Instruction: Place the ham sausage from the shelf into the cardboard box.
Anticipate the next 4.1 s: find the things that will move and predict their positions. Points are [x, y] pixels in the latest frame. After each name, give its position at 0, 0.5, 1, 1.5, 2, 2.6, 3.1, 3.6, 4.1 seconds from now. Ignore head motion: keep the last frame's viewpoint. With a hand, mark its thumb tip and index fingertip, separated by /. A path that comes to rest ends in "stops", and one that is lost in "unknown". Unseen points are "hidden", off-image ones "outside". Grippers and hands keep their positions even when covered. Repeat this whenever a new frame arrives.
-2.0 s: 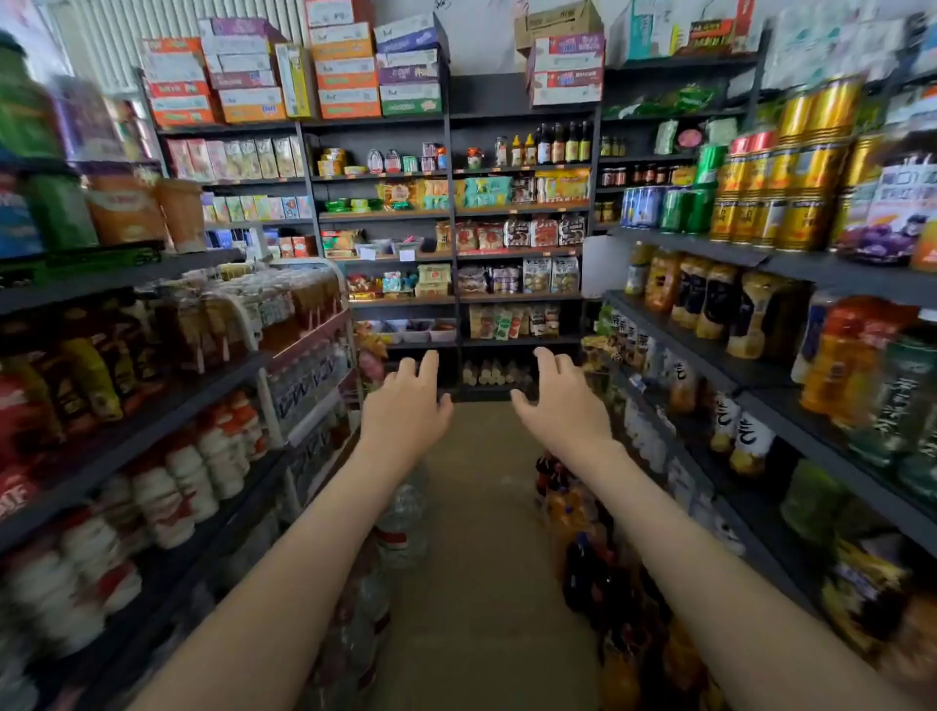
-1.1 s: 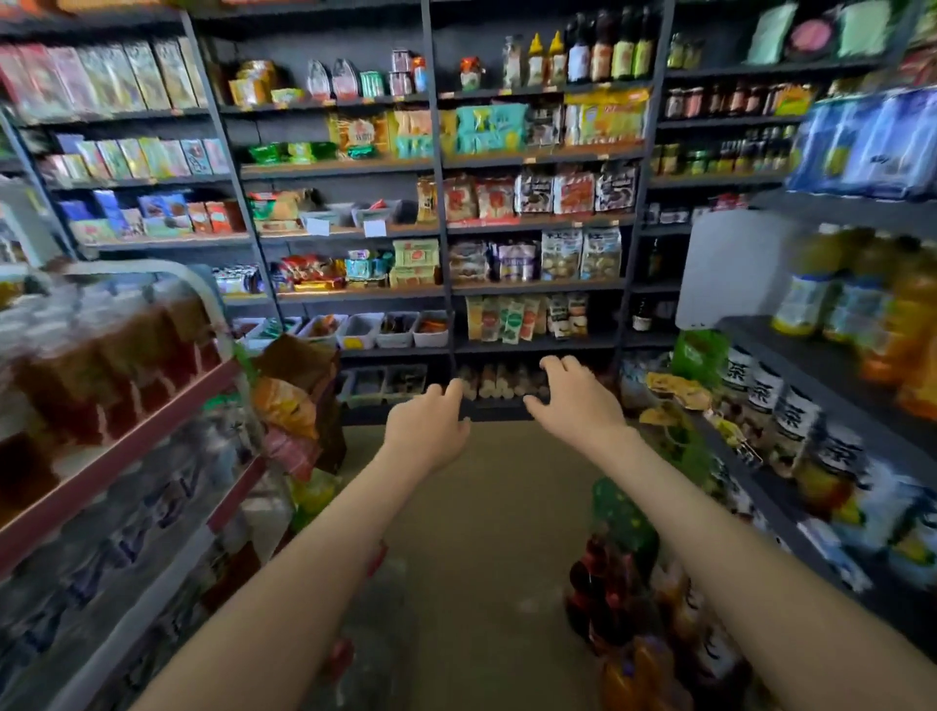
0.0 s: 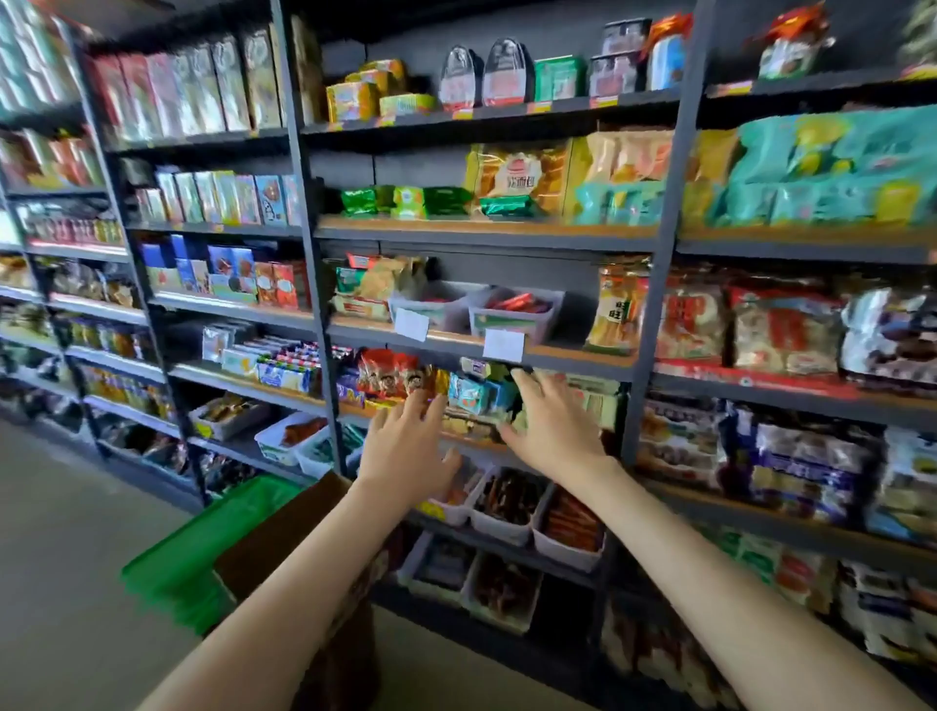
bunch of red ham sausages: [517, 302] [517, 302] [517, 302] [517, 303] [520, 306] [431, 316] [321, 467] [315, 543] hidden
left hand: [461, 439]/[444, 383] [388, 323]/[378, 295] [462, 301]/[461, 294] [501, 302]/[511, 279] [504, 302]/[513, 289] [417, 330]/[414, 318] [310, 479]/[304, 474] [313, 548]/[299, 535] [365, 401]/[361, 385]
right hand: [498, 418]/[515, 360] [423, 322]/[429, 297] [501, 309]/[510, 283] [513, 310]/[515, 294] [509, 309]/[517, 283] [433, 320]/[434, 284] [332, 462]/[326, 457] [328, 532]/[328, 517] [367, 409]/[371, 388]

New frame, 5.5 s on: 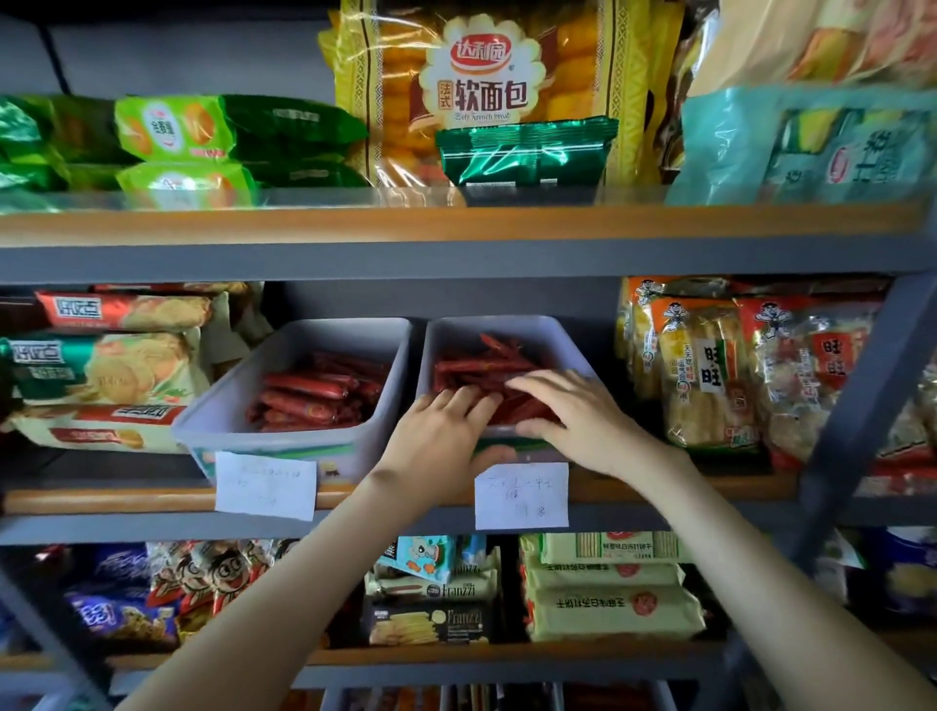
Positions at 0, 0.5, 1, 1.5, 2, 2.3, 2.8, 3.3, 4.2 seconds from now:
bunch of red ham sausages: [512, 408] [507, 409] [500, 395] [496, 368] outside outside hidden hidden hidden
left hand: [510, 447]/[483, 408] [489, 393]/[461, 389] [501, 407]/[476, 388] [476, 391]/[464, 378] outside outside outside [380, 450]/[381, 398] [488, 405]/[472, 363]
right hand: [513, 417]/[503, 375] [517, 427]/[508, 414] [538, 402]/[525, 386] [532, 363]/[518, 295] [223, 696]/[213, 695] outside outside [433, 433]/[417, 382] [532, 400]/[531, 362]

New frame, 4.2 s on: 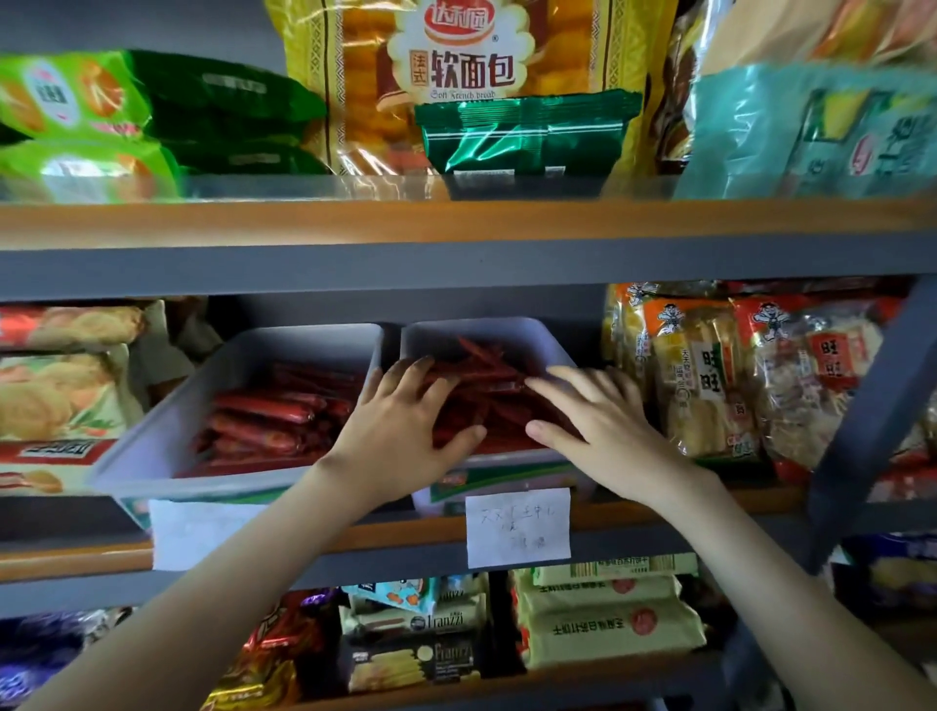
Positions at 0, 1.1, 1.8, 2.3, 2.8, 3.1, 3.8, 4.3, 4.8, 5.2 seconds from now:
bunch of red ham sausages: [261, 421] [261, 421] [261, 421] [269, 428] [237, 435] [246, 435] [238, 419] [209, 403] outside outside
left hand: [481, 429]/[458, 377] [493, 451]/[493, 383] [394, 404]/[373, 363] [247, 464]/[257, 391] [218, 467]/[220, 360] [217, 434]/[199, 376] [170, 408]/[158, 376] [147, 448]/[135, 352] outside outside
right hand: [533, 423]/[524, 375] [536, 463]/[504, 402] [478, 453]/[449, 377] [276, 464]/[264, 375] [292, 474]/[220, 412] [291, 471]/[209, 413] [281, 420]/[268, 382] [236, 424]/[223, 363] outside outside

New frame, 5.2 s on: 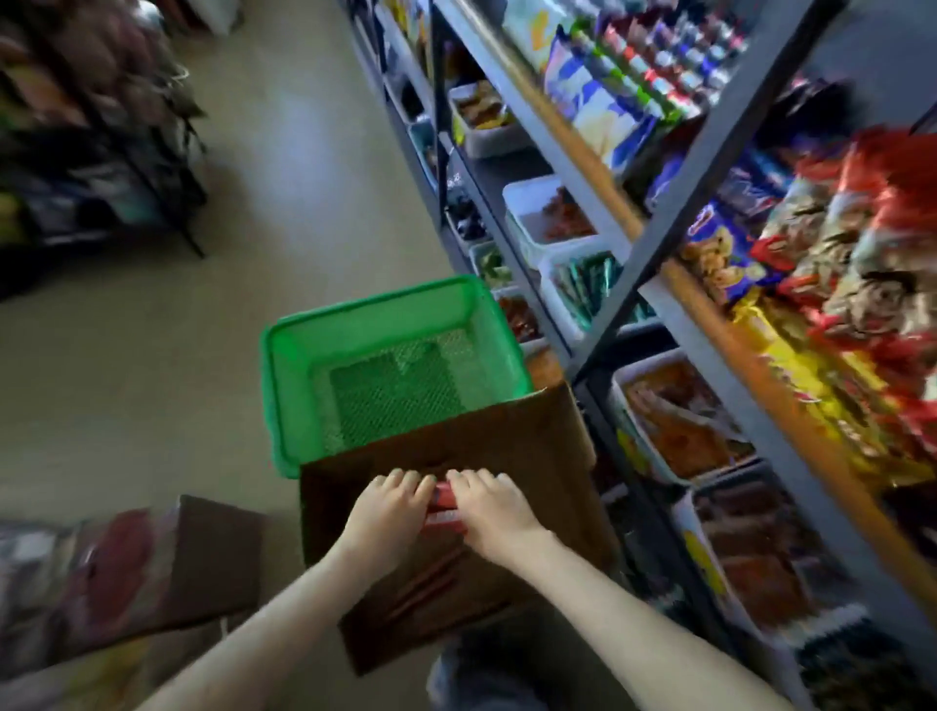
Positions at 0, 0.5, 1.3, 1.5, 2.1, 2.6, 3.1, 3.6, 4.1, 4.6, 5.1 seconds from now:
bunch of red ham sausages: [442, 507] [466, 510] hidden hidden hidden hidden hidden hidden hidden hidden hidden
bunch of red ham sausages: hidden hidden hidden hidden hidden hidden hidden hidden hidden [640, 573] [455, 511]
left hand: [430, 538]/[419, 502] [466, 504]/[460, 467] unknown
right hand: [467, 514]/[455, 464] [489, 502]/[478, 447] unknown

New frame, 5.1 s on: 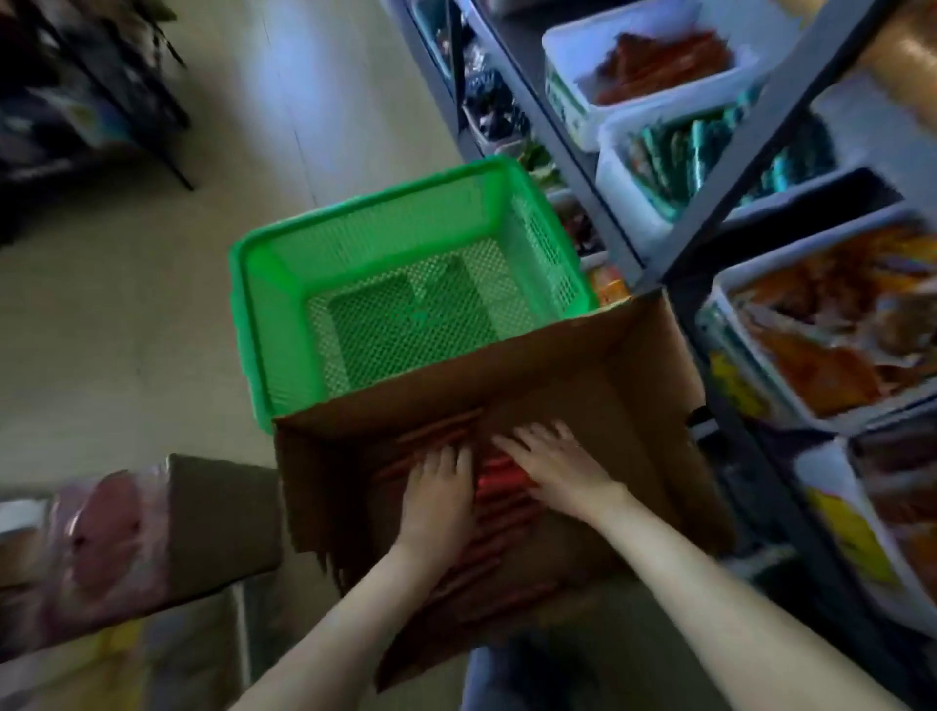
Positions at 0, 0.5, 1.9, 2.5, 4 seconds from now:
left hand: [468, 534]/[455, 482] outside unknown
right hand: [521, 471]/[489, 417] outside unknown

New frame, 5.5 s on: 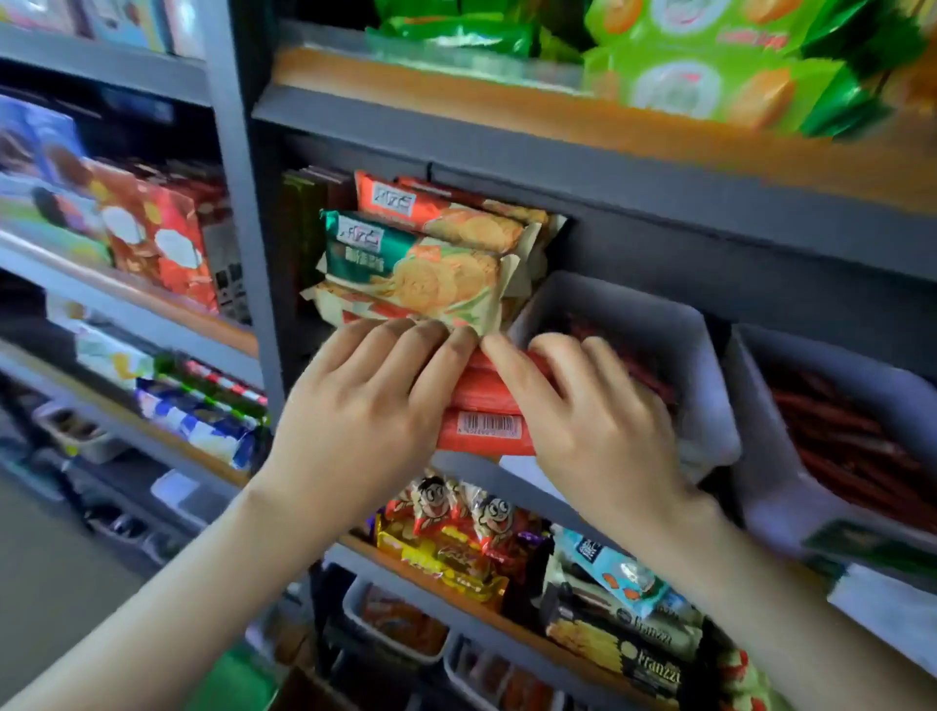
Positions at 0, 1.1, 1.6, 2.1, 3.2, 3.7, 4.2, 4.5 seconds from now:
bunch of red ham sausages: hidden hidden [608, 343] [608, 343] [614, 360] [459, 514] outside outside
left hand: [448, 365]/[449, 325] outside/[210, 652] [583, 381]/[563, 338] [586, 365]/[570, 291] [554, 327]/[541, 265] [483, 345]/[469, 300] outside/[116, 676] outside
right hand: [530, 372]/[501, 321] [267, 681]/[245, 641] [627, 395]/[614, 339] [604, 391]/[624, 286] [585, 381]/[602, 305] unknown

